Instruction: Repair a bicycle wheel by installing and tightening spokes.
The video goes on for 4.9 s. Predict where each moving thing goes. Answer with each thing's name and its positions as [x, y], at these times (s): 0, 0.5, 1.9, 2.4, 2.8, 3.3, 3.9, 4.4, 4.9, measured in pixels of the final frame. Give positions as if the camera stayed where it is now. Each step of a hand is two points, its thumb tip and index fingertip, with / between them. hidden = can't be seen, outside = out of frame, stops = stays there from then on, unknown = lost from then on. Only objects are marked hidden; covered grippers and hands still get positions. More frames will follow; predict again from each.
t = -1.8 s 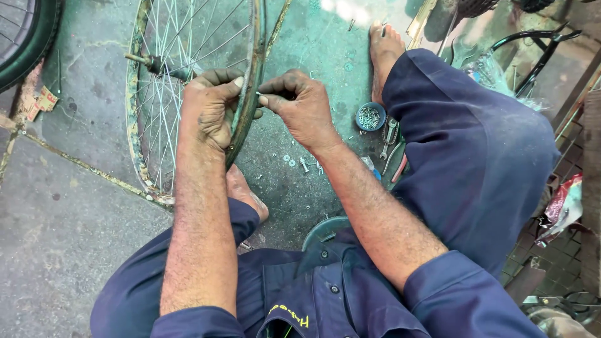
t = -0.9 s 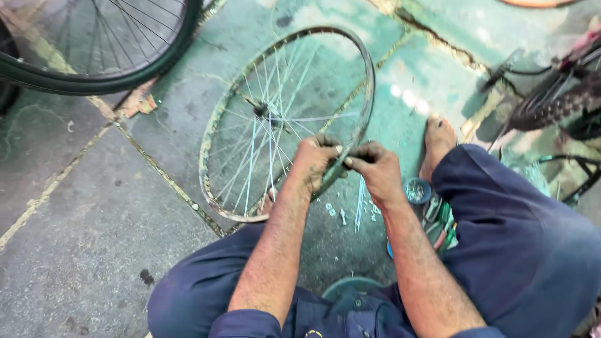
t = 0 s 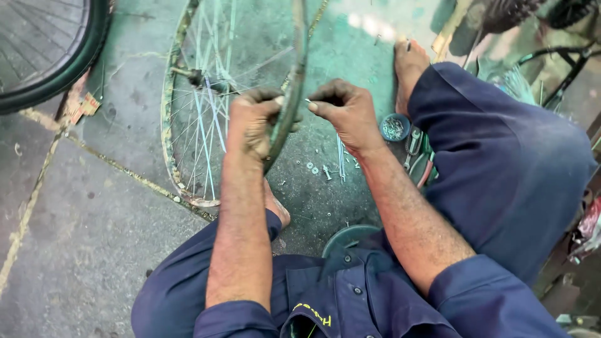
bare spoked bicycle wheel: [230, 84] [250, 78] [219, 119] stops
left hand: [282, 97]/[281, 94] [294, 96]/[293, 91] [305, 130]/[303, 127] [313, 138]/[314, 136] stops
right hand: [312, 109]/[314, 101] [305, 112]/[307, 105] [310, 142]/[310, 137] [313, 144]/[315, 142] [316, 143]/[317, 141] [316, 142]/[318, 141] [319, 144]/[320, 141] stops

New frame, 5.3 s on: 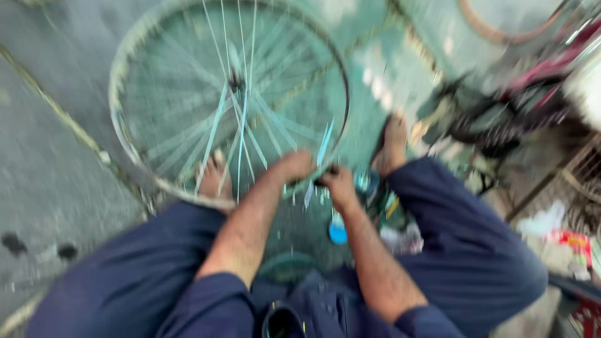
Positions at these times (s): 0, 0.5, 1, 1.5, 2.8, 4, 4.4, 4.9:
bare spoked bicycle wheel: [231, 97] [226, 97] [225, 98] [224, 98] [223, 100] [224, 101] [239, 98] [254, 95]
left hand: [314, 169]/[307, 168] [311, 168]/[309, 166] [309, 167]/[303, 167] [308, 168]/[307, 168] [309, 169]/[306, 170] [305, 169]/[305, 165] [312, 168]/[313, 165] [272, 107]/[252, 98]
right hand: [320, 175]/[317, 169] [320, 176]/[319, 170] [319, 176]/[317, 171] [320, 177]/[318, 171] [321, 178]/[317, 171] [315, 186]/[311, 181] [257, 231]/[256, 221] [260, 233]/[257, 226]

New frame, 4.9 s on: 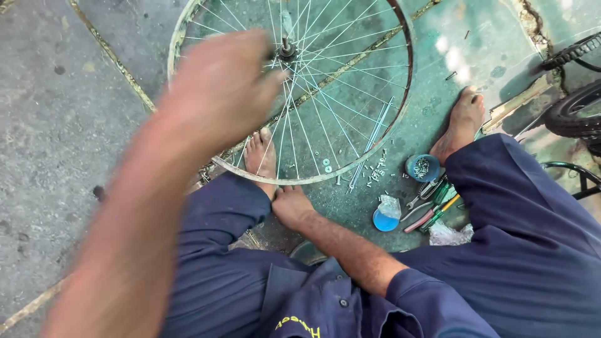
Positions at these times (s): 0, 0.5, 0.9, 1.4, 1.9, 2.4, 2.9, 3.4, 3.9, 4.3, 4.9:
bare spoked bicycle wheel: [289, 66] [286, 60] [284, 66] [277, 64] [277, 66] [286, 61] [291, 58] [293, 52] [291, 52] [291, 56] [283, 60]
left hand: [282, 80]/[263, 69] [251, 168]/[232, 142] [225, 149]/[207, 121] [223, 169]/[205, 120] [209, 167]/[187, 121] [199, 155]/[172, 117] [210, 124]/[183, 101] [252, 134]/[220, 113] [324, 137]/[306, 137] [300, 127]/[268, 112] [306, 127]/[294, 122]
right hand: [282, 209]/[281, 202] [272, 187]/[265, 169] [274, 179]/[277, 172] [270, 182]/[272, 176] [273, 184]/[275, 176] [272, 176]/[274, 172] [278, 178]/[280, 172] [281, 186]/[281, 179] [265, 194]/[268, 182] [263, 194]/[265, 184] [267, 203]/[266, 185]

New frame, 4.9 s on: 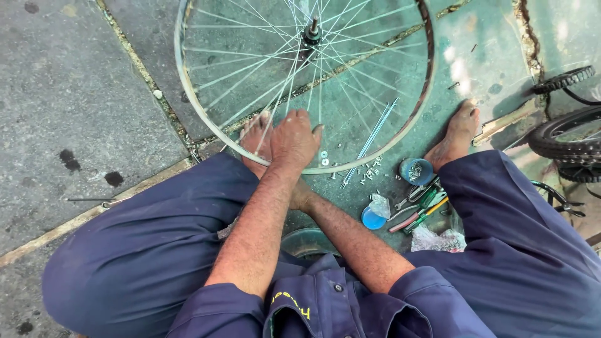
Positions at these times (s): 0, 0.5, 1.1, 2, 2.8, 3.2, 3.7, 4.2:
bare spoked bicycle wheel: [305, 53] [292, 49] [304, 57] [301, 50] outside [300, 13] [309, 4] outside
thin steel spoke: hidden hidden hidden [405, 106] [558, 121] [497, 126] [438, 92] [434, 112]
left hand: [319, 127]/[306, 119] [319, 128]/[307, 122] [328, 123]/[315, 119] [337, 169]/[337, 163] outside outside outside/[125, 10] outside
right hand: [265, 199]/[265, 179] [273, 210]/[270, 199] [355, 151]/[365, 154] [382, 149]/[382, 144] [483, 139]/[487, 135] [441, 126]/[441, 123] [395, 86]/[397, 84] [402, 96]/[407, 95]

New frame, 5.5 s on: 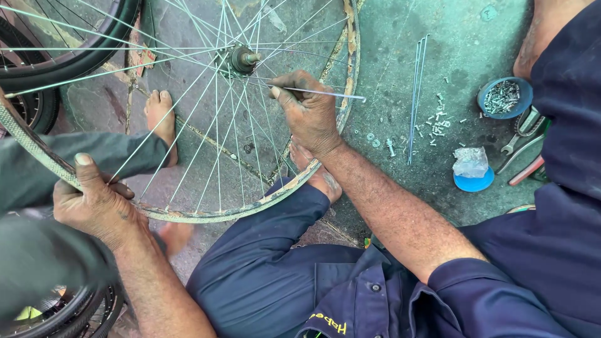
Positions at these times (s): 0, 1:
left hand: [80, 152]/[93, 174] [86, 162]/[103, 183]

